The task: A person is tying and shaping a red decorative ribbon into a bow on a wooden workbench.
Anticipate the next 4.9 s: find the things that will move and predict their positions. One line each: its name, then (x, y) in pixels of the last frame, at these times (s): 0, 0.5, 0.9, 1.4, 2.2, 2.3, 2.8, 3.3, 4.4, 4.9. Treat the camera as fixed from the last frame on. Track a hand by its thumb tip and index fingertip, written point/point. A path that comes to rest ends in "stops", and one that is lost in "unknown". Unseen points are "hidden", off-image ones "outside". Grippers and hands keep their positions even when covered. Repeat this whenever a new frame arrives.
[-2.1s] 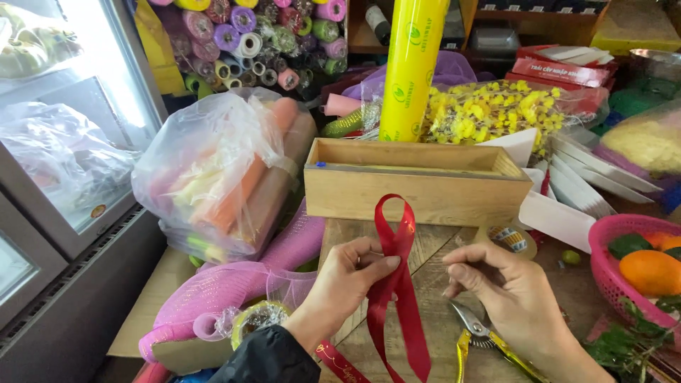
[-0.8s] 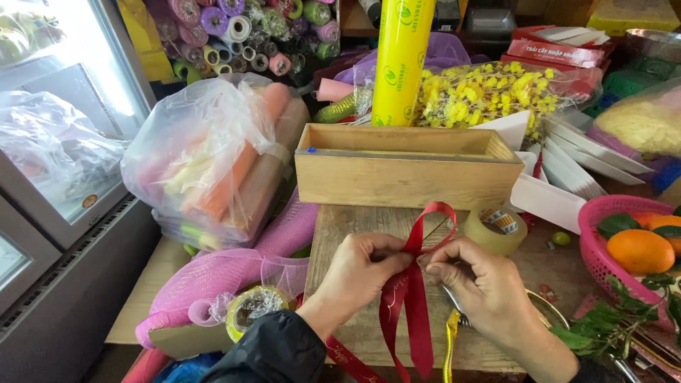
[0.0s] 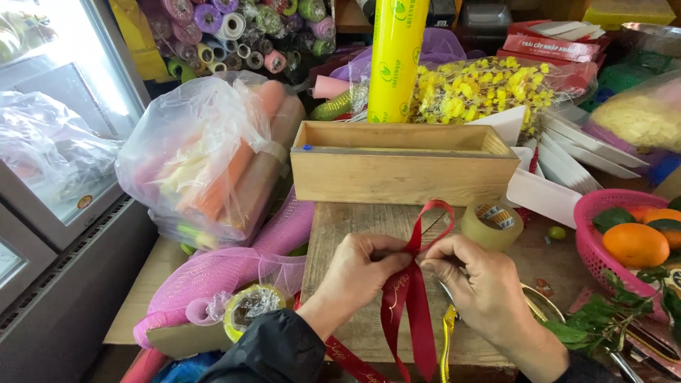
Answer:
red satin ribbon with gold lettering: (412, 261) (408, 264) (411, 258) (410, 257) (421, 259) (418, 262) (428, 265) (495, 240) (441, 284) (430, 286)
left hand: (408, 257)/(418, 257) (412, 256)/(417, 253) (406, 252)/(411, 254) (407, 251)/(418, 248) (415, 254)/(404, 218) (412, 251)/(399, 213) (418, 261)/(383, 211) (412, 300)/(409, 240) (409, 276)/(415, 250) (409, 280)/(419, 251)
right hand: (425, 265)/(432, 266) (427, 259)/(430, 262) (435, 254)/(436, 259) (431, 255)/(435, 260) (435, 252)/(434, 258) (447, 243)/(427, 246) (434, 262)/(422, 255) (519, 217)/(527, 185) (443, 262)/(435, 258) (426, 270)/(413, 253)

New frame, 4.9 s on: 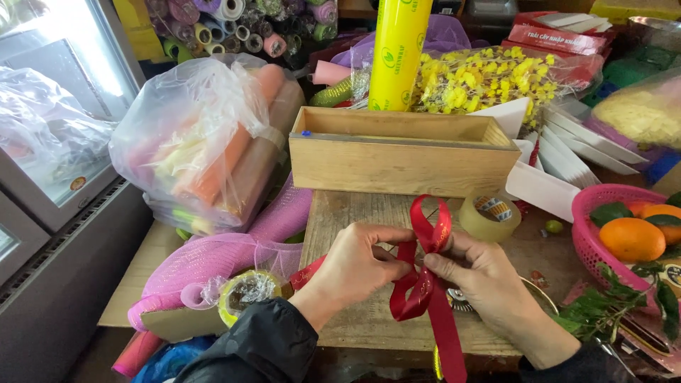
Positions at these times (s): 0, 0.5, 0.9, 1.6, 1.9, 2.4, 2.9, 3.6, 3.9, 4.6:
red satin ribbon with gold lettering: (429, 274) (436, 269) (431, 269) (530, 324) (574, 328) (489, 252) (456, 260) (449, 261) (445, 262) (437, 268)
left hand: (408, 268)/(419, 239) (422, 268)/(428, 231) (421, 272)/(433, 236) (416, 306)/(415, 333) (384, 263)/(398, 269) (399, 240)/(395, 216) (408, 248)/(421, 228) (422, 263)/(431, 235) (423, 266)/(432, 237) (419, 273)/(442, 247)
right hand: (425, 259)/(412, 242) (438, 255)/(429, 242) (426, 265)/(414, 247) (592, 361)/(583, 341) (658, 328)/(645, 315) (482, 276)/(478, 270) (446, 269)/(444, 270) (455, 256)/(437, 249) (454, 256)/(436, 248) (436, 265)/(427, 256)

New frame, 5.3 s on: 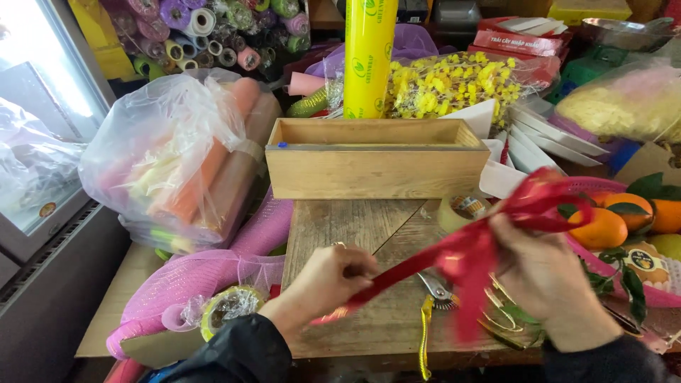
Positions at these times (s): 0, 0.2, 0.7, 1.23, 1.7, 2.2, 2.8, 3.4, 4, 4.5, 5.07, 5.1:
red satin ribbon with gold lettering: (493, 234) (505, 237) (488, 258) (422, 274) (420, 274) (421, 271) (428, 270) (415, 275) (479, 269) (551, 299) (516, 268) (520, 261)
left hand: (364, 283)/(375, 279) (375, 265)/(385, 262) (395, 278)/(390, 304) (388, 278)/(394, 253) (390, 283)/(400, 253) (399, 282)/(403, 240) (405, 284)/(411, 238) (405, 291)/(414, 237) (371, 255)/(381, 226) (459, 257)/(481, 313) (345, 266)/(347, 266) (330, 252)/(331, 255)
right hand: (501, 223)/(499, 220) (512, 228)/(505, 219) (489, 248)/(482, 243) (420, 271)/(422, 273) (417, 268)/(416, 267) (417, 264)/(417, 260) (426, 267)/(421, 263) (411, 271)/(411, 270) (476, 277)/(455, 284) outside/(623, 314) (548, 291)/(539, 279) (552, 282)/(534, 276)

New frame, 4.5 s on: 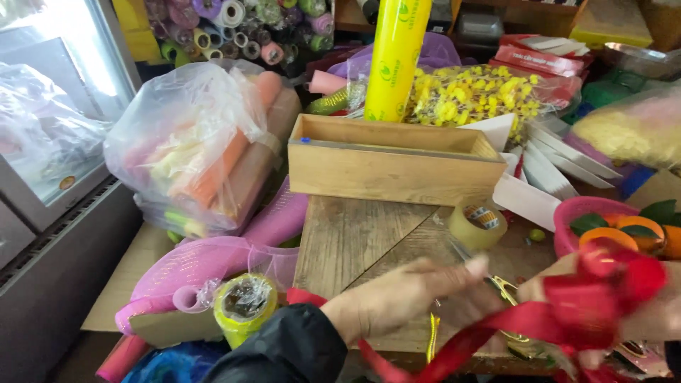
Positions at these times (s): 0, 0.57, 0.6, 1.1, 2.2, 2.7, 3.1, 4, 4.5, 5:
red satin ribbon with gold lettering: (569, 311) (531, 280) (535, 273) (483, 262) (433, 257) (429, 262) (419, 267) (503, 265) (439, 277) (431, 279)
thin metal wire: hidden hidden hidden hidden hidden (417, 257) hidden hidden hidden (416, 276)
left hand: (484, 263)/(500, 319) (361, 264)/(363, 264) (347, 249)/(348, 253) (395, 269)/(404, 212) (402, 270)/(411, 228) (411, 272)/(423, 231) (397, 273)/(421, 241) (393, 250)/(406, 243) (399, 277)/(410, 251) (397, 281)/(413, 251)
right hand: outside/(636, 331) (558, 304)/(550, 292) (562, 297)/(544, 289) (477, 272)/(480, 270) (431, 261)/(420, 251) (428, 257)/(428, 255) (408, 267)/(403, 258) (502, 268)/(501, 260) (435, 273)/(433, 272) (427, 279)/(424, 269)

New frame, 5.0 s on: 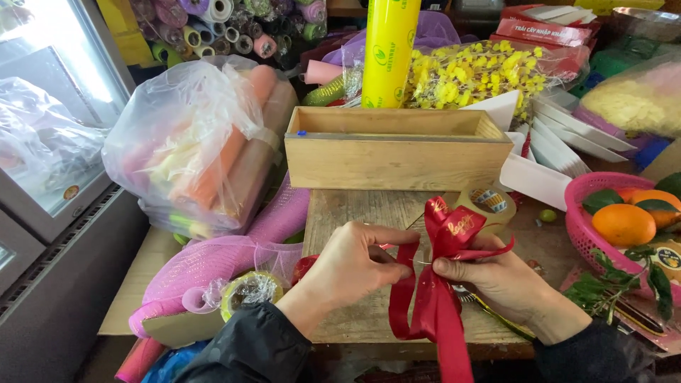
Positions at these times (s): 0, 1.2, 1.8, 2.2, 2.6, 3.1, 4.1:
red satin ribbon with gold lettering: (439, 266) (423, 261) (399, 248) (392, 245) (384, 241) (370, 246) (389, 258)
left hand: (403, 269)/(419, 238) (400, 261)/(415, 217) (410, 254)/(389, 244) (398, 249)/(393, 240) (386, 246)/(387, 240) (370, 250)/(365, 245) (388, 259)/(384, 252)
right hand: (436, 266)/(431, 256) (419, 256)/(411, 248) (401, 239)/(395, 241) (403, 243)/(417, 246) (391, 239)/(380, 233) (443, 216)/(447, 164) (400, 256)/(395, 248)

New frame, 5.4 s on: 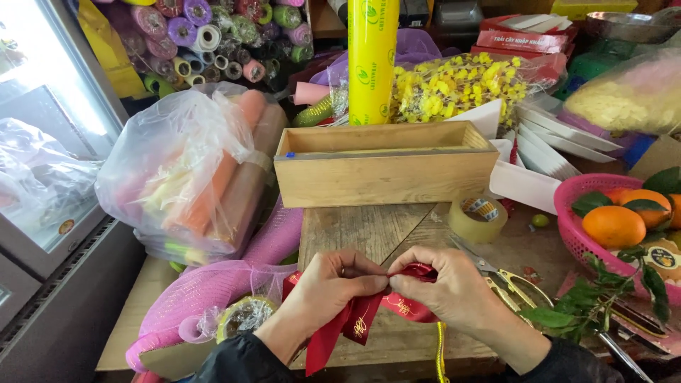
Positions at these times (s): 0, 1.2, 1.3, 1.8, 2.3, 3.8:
red satin ribbon with gold lettering: (381, 289) (286, 235) (294, 234) (343, 241) (303, 225) (306, 224)
yellow-handled pruning shears: (442, 335) (442, 335) (442, 335) (442, 335) (460, 302) (431, 299)
gold twist tie: hidden outside (381, 361) (328, 261) (323, 267) (326, 261)
left hand: (386, 283)/(383, 279) (284, 236)/(292, 230) (289, 239)/(298, 231) (340, 243)/(334, 235) (301, 228)/(297, 221) (305, 228)/(302, 226)
right hand: (393, 281)/(389, 280) outside (374, 338)/(359, 339) (351, 307)/(356, 288) (441, 321)/(476, 296) (414, 307)/(430, 275)

